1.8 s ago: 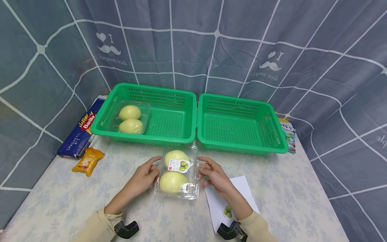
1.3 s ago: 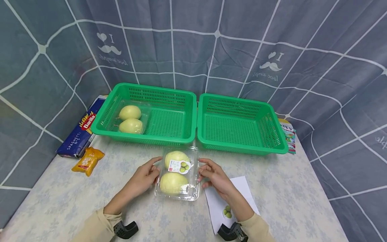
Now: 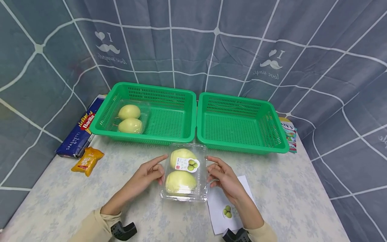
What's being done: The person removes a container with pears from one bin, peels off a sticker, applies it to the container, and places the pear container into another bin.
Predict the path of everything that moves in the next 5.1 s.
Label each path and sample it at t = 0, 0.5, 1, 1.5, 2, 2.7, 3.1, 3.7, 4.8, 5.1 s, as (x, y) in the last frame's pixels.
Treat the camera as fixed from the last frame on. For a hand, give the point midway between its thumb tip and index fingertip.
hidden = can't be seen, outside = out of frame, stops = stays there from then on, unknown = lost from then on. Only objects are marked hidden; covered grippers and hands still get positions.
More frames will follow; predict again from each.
clear pear container with label: (184, 172) (191, 173) (193, 168) (198, 166) (200, 159) (200, 156) (200, 153) (201, 150) (208, 135) (209, 135)
left hand: (163, 163) (166, 171) (168, 170) (172, 169) (173, 162) (174, 159) (175, 157) (175, 152) (184, 145) (185, 145)
right hand: (205, 163) (212, 161) (216, 159) (219, 156) (221, 151) (222, 149) (225, 147) (226, 147) (234, 146) (233, 146)

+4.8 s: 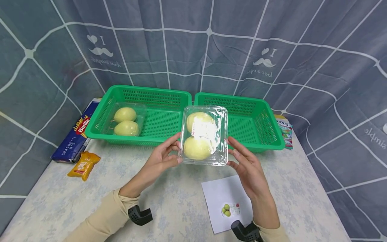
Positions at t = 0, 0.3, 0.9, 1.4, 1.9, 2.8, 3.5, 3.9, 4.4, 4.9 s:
clear pear container with label: (204, 135) (205, 135) (207, 134) (218, 127) (219, 126) (221, 124) (223, 122) (224, 121) stops
left hand: (179, 145) (181, 145) (183, 144) (197, 137) (198, 134) (201, 127) (202, 125) (202, 122) stops
right hand: (229, 144) (229, 145) (230, 144) (244, 135) (242, 131) (245, 128) (246, 126) (248, 123) stops

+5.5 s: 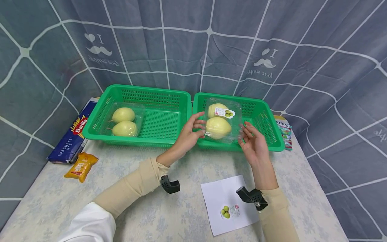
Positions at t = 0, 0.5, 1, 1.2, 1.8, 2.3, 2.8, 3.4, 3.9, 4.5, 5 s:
clear pear container with label: (222, 120) (221, 121) (219, 122) (218, 122) (218, 124) (218, 125) (215, 126) stops
left hand: (202, 121) (202, 121) (202, 122) (202, 124) (205, 128) (209, 128) (210, 130) (210, 130) (189, 115) (115, 104) (115, 108)
right hand: (245, 122) (242, 122) (237, 123) (236, 122) (236, 122) (235, 124) (230, 125) (222, 129) (218, 132) (216, 132) (211, 130)

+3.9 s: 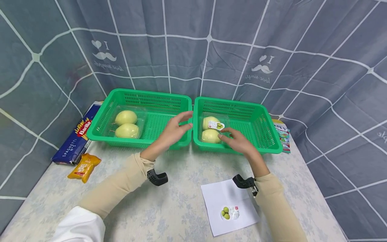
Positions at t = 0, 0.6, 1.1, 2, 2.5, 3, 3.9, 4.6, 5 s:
clear pear container without label: (127, 124) (127, 124) (128, 124) (152, 125) (152, 126) (152, 125) (152, 126) (151, 125) (151, 122)
left hand: (190, 117) (118, 106) (118, 111) (138, 114) stops
right hand: (218, 134) (216, 134) (211, 132) (179, 125) (164, 122) (161, 122) (161, 122) (160, 121) (161, 119)

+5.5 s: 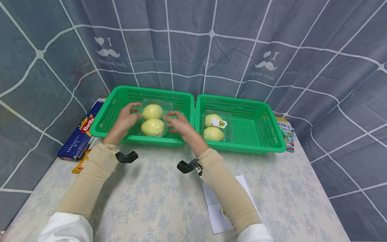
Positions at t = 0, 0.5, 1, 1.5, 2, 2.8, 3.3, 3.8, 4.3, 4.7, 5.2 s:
clear pear container without label: (153, 118) (155, 116) (156, 114) (158, 114) (158, 113) (163, 119) (166, 125) (168, 133) (167, 139) (165, 148) (166, 159)
left hand: (138, 109) (139, 105) (138, 102) (139, 101) (140, 100) (143, 106) (145, 111) (146, 121) (146, 124) (144, 134) (146, 144)
right hand: (163, 115) (166, 112) (171, 111) (172, 113) (175, 109) (183, 115) (187, 120) (190, 127) (190, 132) (191, 140) (190, 150)

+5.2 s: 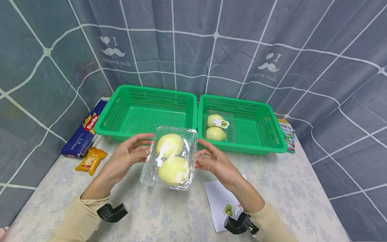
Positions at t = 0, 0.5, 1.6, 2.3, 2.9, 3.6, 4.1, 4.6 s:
clear pear container without label: (171, 157) (170, 168) (173, 173) (174, 169) stops
white paper sheet with pear sticker: (227, 202) (227, 202) (227, 202) (227, 202) (227, 202) (233, 200) (241, 183) (241, 178)
left hand: (151, 142) (151, 152) (154, 160) stops
right hand: (194, 148) (194, 159) (194, 165) (218, 165) (231, 194) (241, 182) (247, 168) (246, 173)

